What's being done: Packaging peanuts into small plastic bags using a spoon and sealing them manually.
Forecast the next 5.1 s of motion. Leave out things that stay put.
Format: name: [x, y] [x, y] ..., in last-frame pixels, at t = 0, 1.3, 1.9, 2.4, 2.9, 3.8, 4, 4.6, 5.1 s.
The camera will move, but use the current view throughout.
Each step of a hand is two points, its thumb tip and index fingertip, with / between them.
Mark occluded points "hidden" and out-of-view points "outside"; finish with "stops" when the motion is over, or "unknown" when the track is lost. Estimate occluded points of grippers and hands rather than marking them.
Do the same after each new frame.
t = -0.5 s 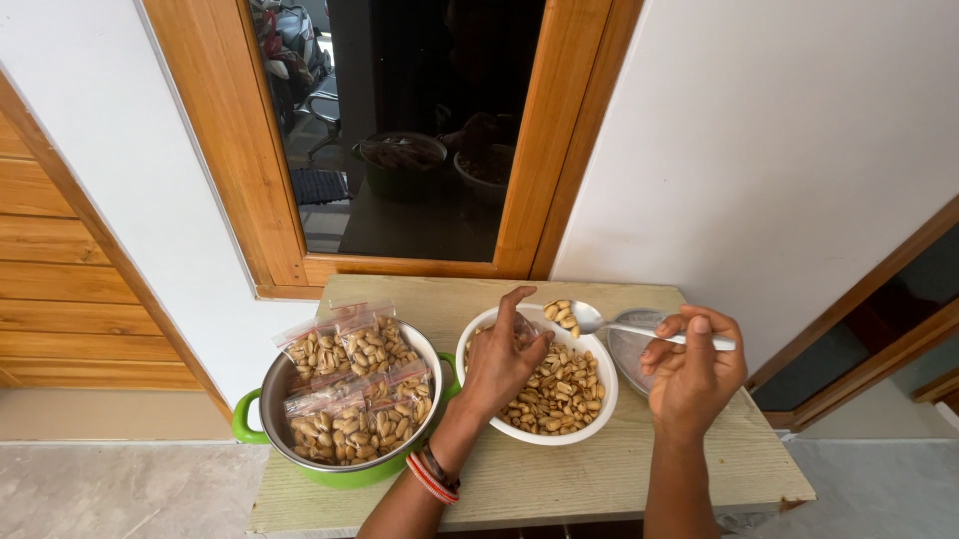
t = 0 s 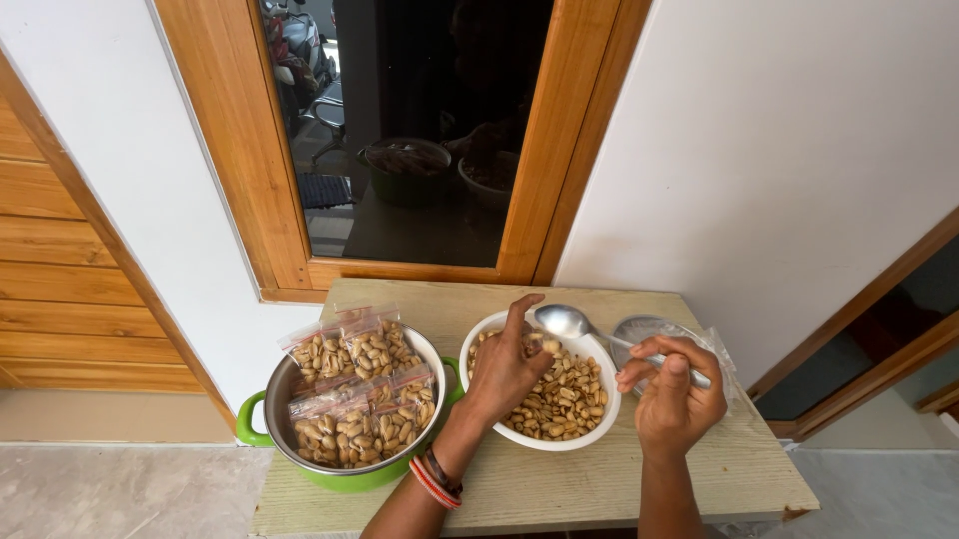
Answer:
metal spoon: [617, 343] [567, 410] stops
left hand: [546, 354]/[538, 298] [552, 353]/[541, 294] [543, 332]/[533, 301] [544, 328]/[541, 312] [540, 333]/[536, 307] [542, 342]/[540, 312] [540, 341]/[536, 312] [542, 338]/[537, 314] [544, 337]/[542, 318]
right hand: [675, 360]/[662, 343] [549, 336]/[549, 335] [540, 339]/[546, 304] [558, 328]/[557, 322] [557, 330]/[557, 329] [547, 339]/[549, 329] [550, 340]/[552, 333] [555, 334]/[555, 332] [548, 339]/[551, 334]

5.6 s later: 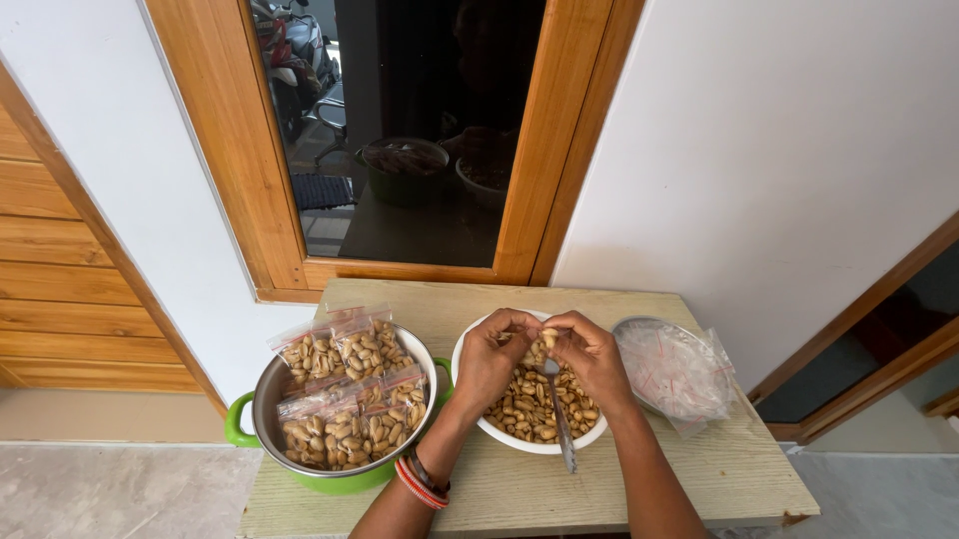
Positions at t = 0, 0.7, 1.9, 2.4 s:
left hand: [535, 332]/[541, 323] [527, 326]/[529, 317] [550, 350]/[548, 325] [549, 354]/[549, 330]
right hand: [545, 337]/[542, 330] [535, 350]/[536, 327] [549, 338]/[561, 302] [563, 329]/[562, 326]

